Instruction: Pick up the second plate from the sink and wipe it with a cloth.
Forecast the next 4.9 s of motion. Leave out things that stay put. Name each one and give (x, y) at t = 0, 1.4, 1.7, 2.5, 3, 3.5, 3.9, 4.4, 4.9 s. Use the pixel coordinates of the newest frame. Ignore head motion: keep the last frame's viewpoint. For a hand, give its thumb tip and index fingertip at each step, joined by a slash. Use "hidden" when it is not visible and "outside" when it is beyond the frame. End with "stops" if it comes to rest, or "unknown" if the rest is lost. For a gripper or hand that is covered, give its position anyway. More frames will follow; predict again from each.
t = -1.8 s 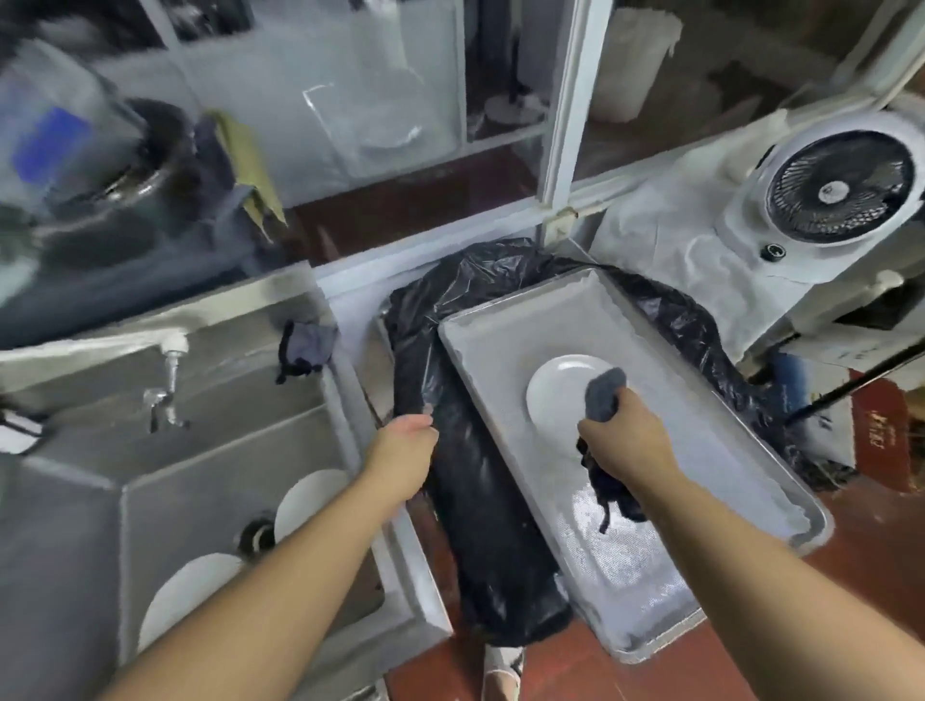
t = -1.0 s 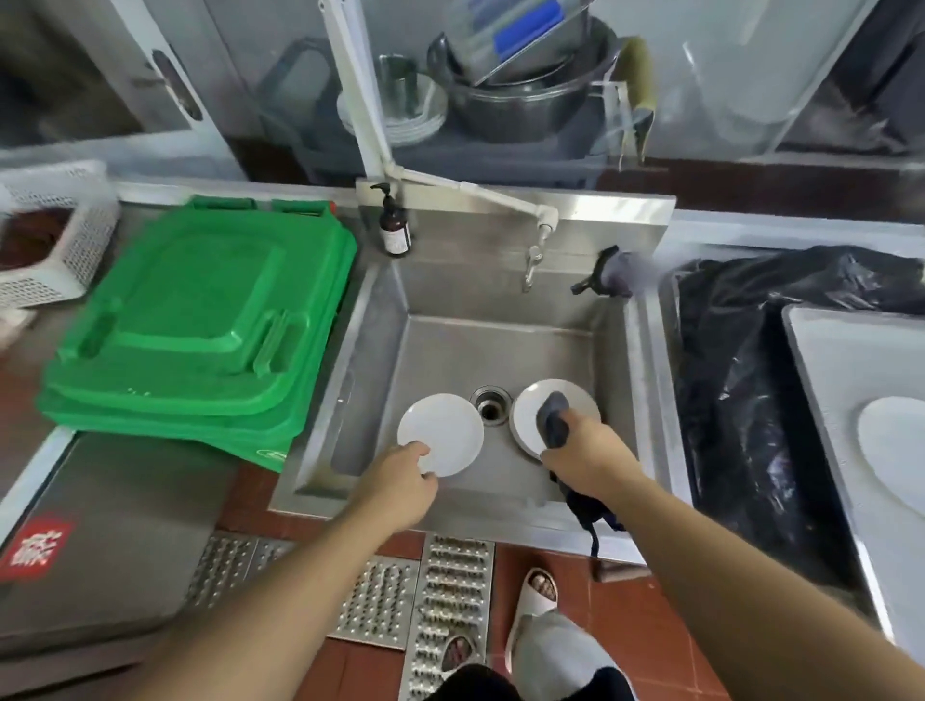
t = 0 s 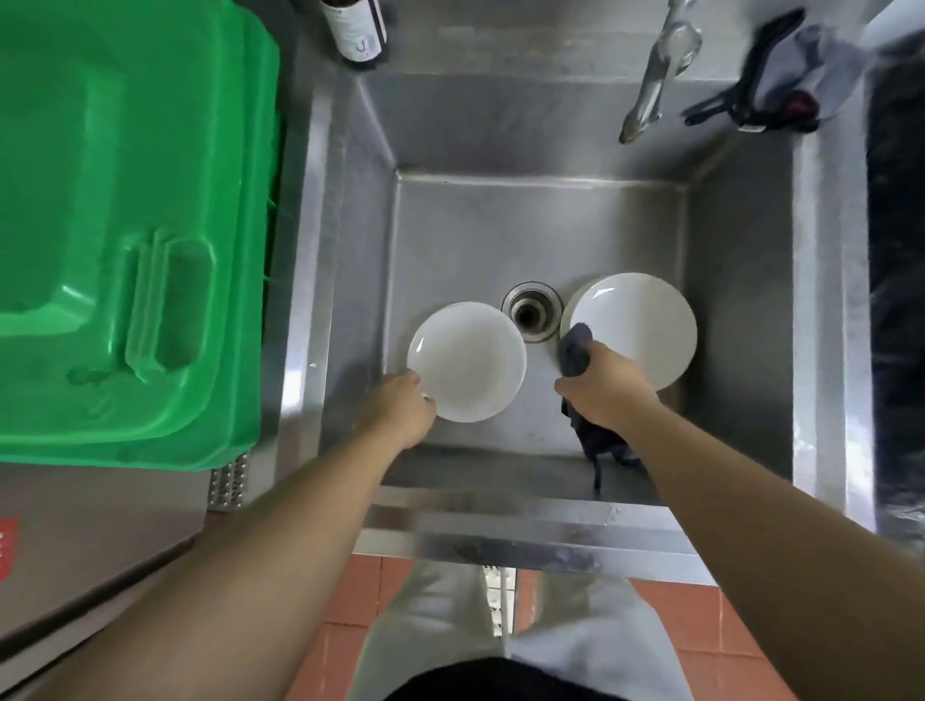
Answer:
white round plate: (467, 361) (454, 366) (440, 366) (543, 139) hidden hidden hidden hidden hidden
gray and purple cloth: (593, 397) (590, 396) (593, 408) outside hidden hidden hidden hidden hidden
left hand: (423, 396)/(418, 384) (410, 376)/(412, 370) (411, 375)/(410, 361) (443, 226)/(432, 135) unknown
right hand: (567, 381)/(577, 360) (572, 373)/(585, 363) (575, 366)/(590, 370) outside unknown

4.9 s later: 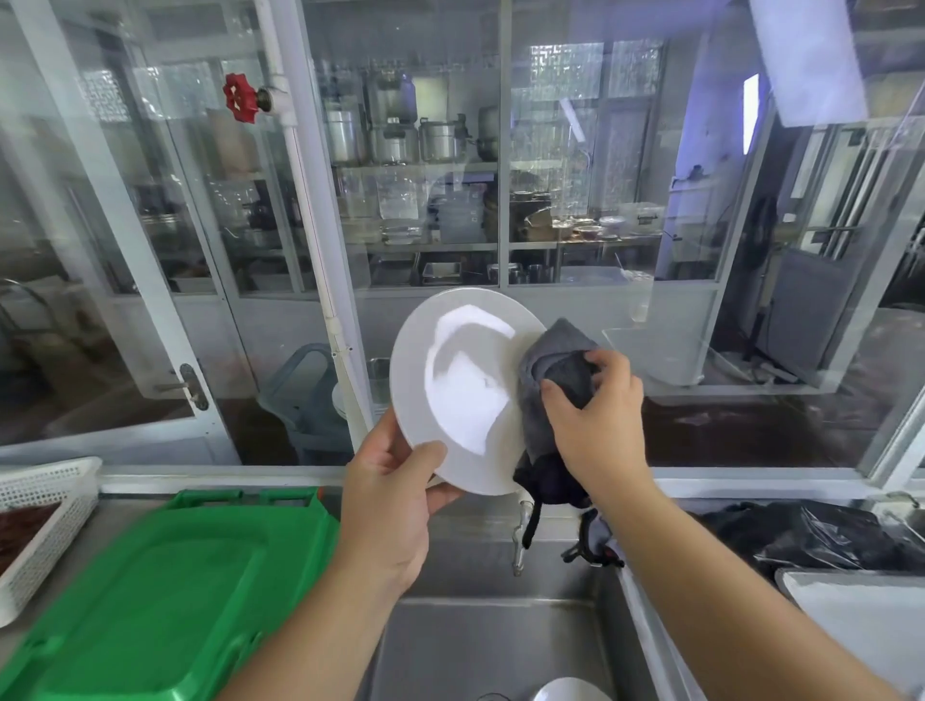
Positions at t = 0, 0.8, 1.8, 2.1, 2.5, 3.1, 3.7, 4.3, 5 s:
white round plate: (474, 390) (491, 437) (525, 447) (475, 392) (487, 395) (475, 400) (482, 396) (504, 409) (497, 425)
gray and purple cloth: (552, 412) (579, 448) (498, 380) (539, 377) (484, 430) (518, 419) (573, 385) (593, 469) (582, 404)
left hand: (441, 452)/(439, 398) (439, 416)/(444, 397) (468, 472)/(481, 435) (439, 428)/(441, 387) (448, 440)/(457, 394) (444, 440)/(443, 394) (454, 449)/(451, 396) (464, 417)/(456, 387) (441, 436)/(450, 397)
right hand: (546, 382)/(577, 356) (562, 415)/(568, 400) (499, 395)/(495, 364) (542, 380)/(537, 366) (483, 459)/(484, 427) (506, 448)/(515, 404) (549, 360)/(566, 347) (572, 403)/(564, 414) (566, 402)/(577, 377)

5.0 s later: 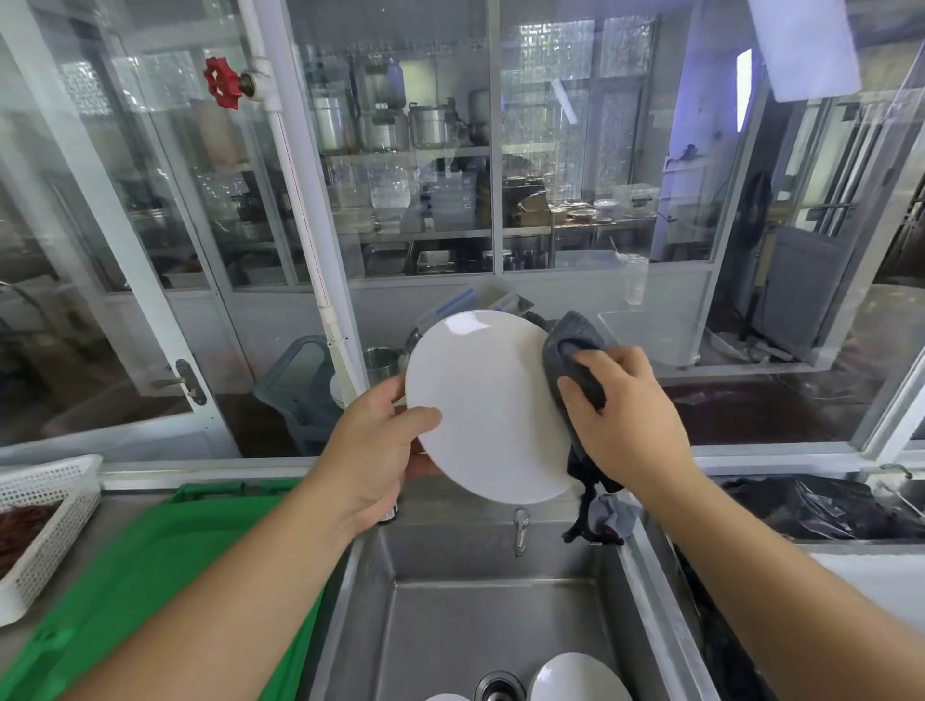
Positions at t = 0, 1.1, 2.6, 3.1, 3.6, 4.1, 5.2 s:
white round plate: (494, 406) (503, 428) (535, 422) (523, 433) (483, 423) (503, 461) (487, 422)
gray and purple cloth: (578, 383) (542, 454) (599, 503) (598, 514) (606, 470) (496, 373) (559, 395)
left hand: (439, 419)/(447, 380) (464, 448)/(485, 386) (412, 409)/(435, 417) (463, 445)/(472, 432) (438, 445)/(444, 421) (481, 467)/(494, 448) (467, 456)/(464, 424)
right hand: (562, 381)/(572, 357) (534, 401)/(533, 401) (601, 412)/(571, 405) (590, 422)/(554, 418) (610, 415)/(587, 428) (494, 404)/(484, 370) (541, 348)/(531, 345)

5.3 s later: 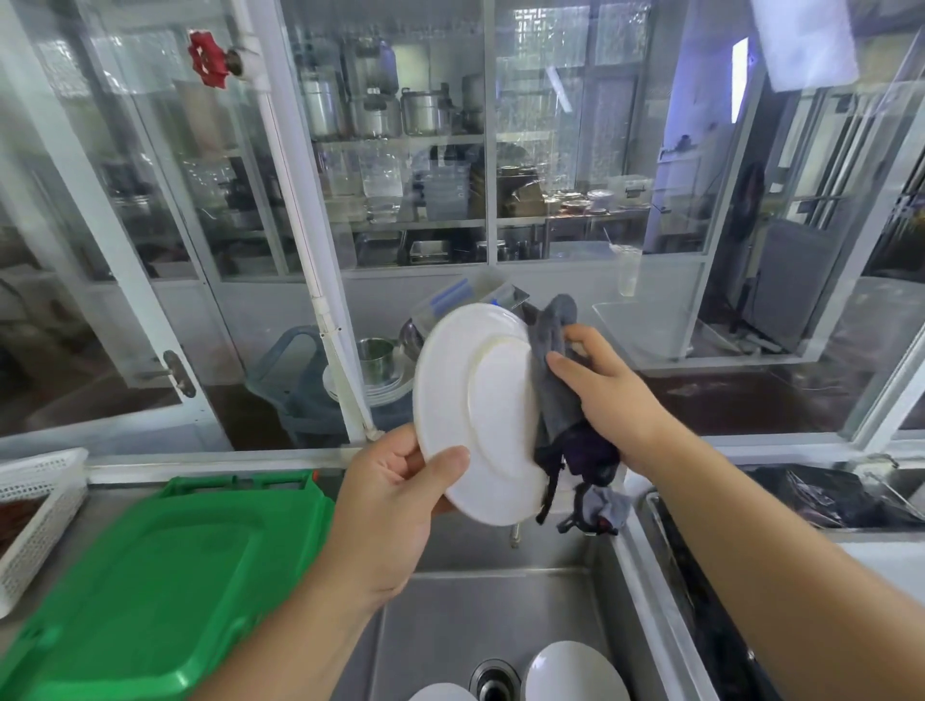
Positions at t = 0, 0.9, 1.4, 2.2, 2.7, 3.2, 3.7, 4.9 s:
white round plate: (488, 413) (481, 424) (486, 409) (451, 381) (449, 396) (477, 414) (485, 428) (483, 403)
gray and purple cloth: (567, 402) (584, 451) (577, 423) (494, 419) (513, 442) (528, 387) (500, 401) (581, 460)
left hand: (461, 452)/(469, 416) (429, 402)/(434, 377) (440, 406)/(453, 384) (448, 402)/(458, 384) (442, 421)/(449, 403) (464, 435)/(465, 412) (481, 434)/(488, 416) (442, 412)/(450, 398)
right hand: (545, 350)/(544, 338) (565, 394)/(542, 405) (566, 365)/(560, 364) (476, 400)/(481, 380) (490, 419)/(492, 399) (513, 363)/(520, 347) (479, 390)/(485, 367) (569, 381)/(540, 395)

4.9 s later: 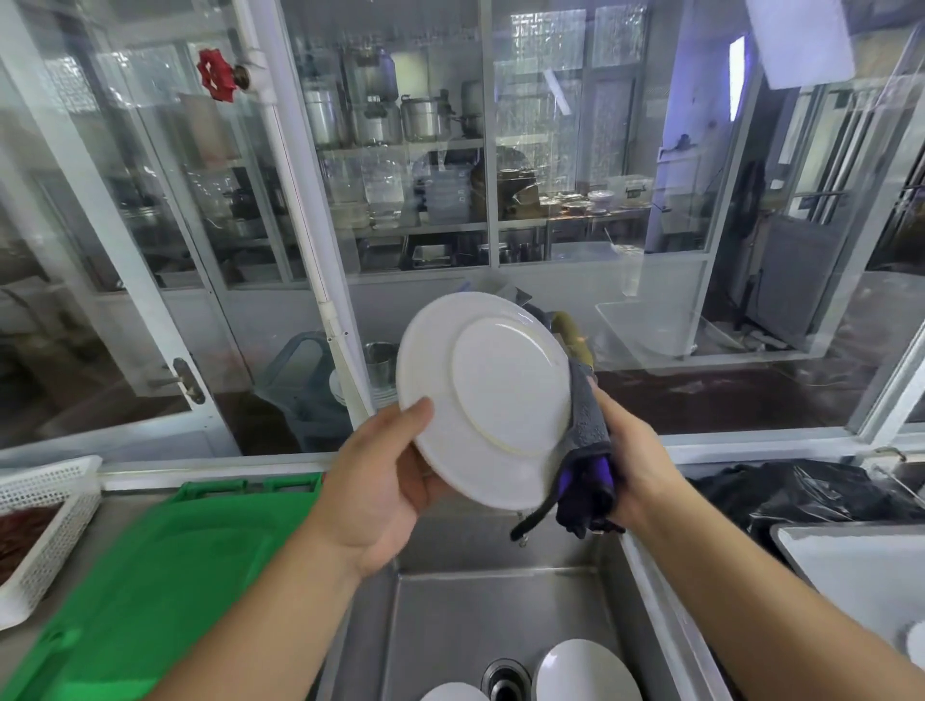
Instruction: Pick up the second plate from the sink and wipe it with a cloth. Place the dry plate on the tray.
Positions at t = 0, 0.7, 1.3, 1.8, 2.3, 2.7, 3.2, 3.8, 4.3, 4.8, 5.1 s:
white round plate: (488, 400) (470, 394) (503, 404) (527, 441) (552, 449) (576, 472) (666, 540) (880, 648) outside outside outside
gray and purple cloth: (585, 455) (520, 533) (575, 477) (587, 525) (601, 549) (643, 572) (794, 637) outside outside outside outside
left hand: (449, 409)/(457, 395) (464, 427)/(472, 412) (484, 475)/(484, 479) (453, 521)/(514, 468) (496, 456)/(486, 399) (477, 463)/(488, 440) (576, 519)/(584, 489) (752, 575)/(770, 557) outside outside outside
right hand: (571, 379)/(543, 393) (525, 449)/(504, 481) (578, 404)/(569, 404) (612, 402)/(558, 425) (634, 430)/(582, 435) (666, 450)/(614, 460) (753, 547)/(745, 541) outside outside outside outside

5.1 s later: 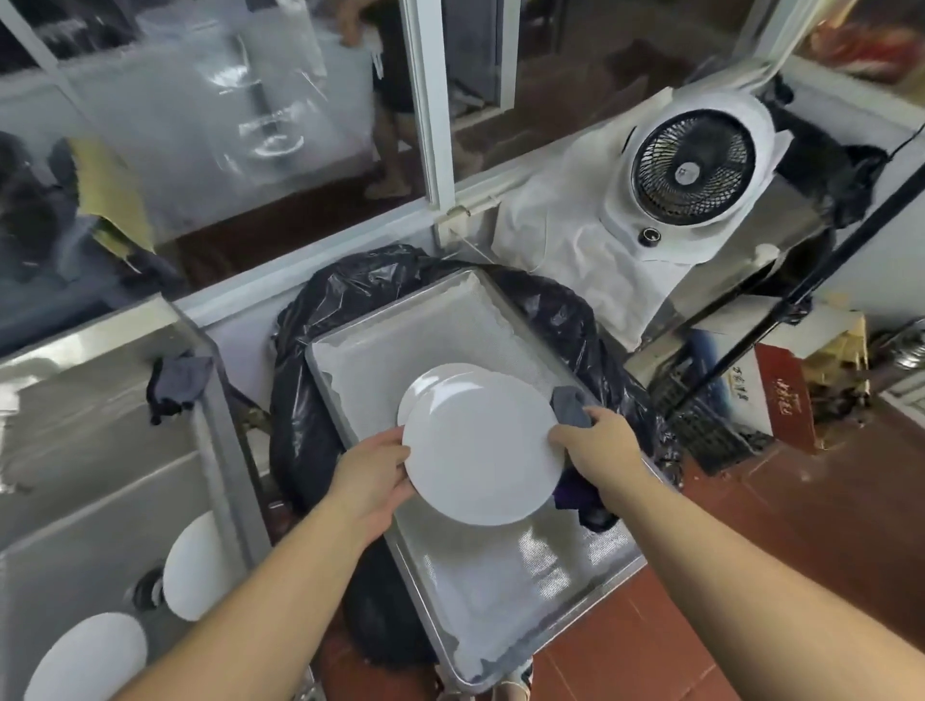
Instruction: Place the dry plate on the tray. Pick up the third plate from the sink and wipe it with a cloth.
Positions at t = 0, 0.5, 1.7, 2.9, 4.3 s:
white round plate: (483, 447) (463, 421) (459, 415) (459, 415) hidden
gray and purple cloth: (580, 463) (540, 425) (552, 425) (338, 627) outside
left hand: (409, 463)/(420, 431) (400, 437)/(412, 415) (390, 417)/(387, 401) outside outside
right hand: (557, 438)/(569, 440) (525, 410)/(530, 407) (540, 397)/(545, 395) (314, 652)/(299, 611) outside

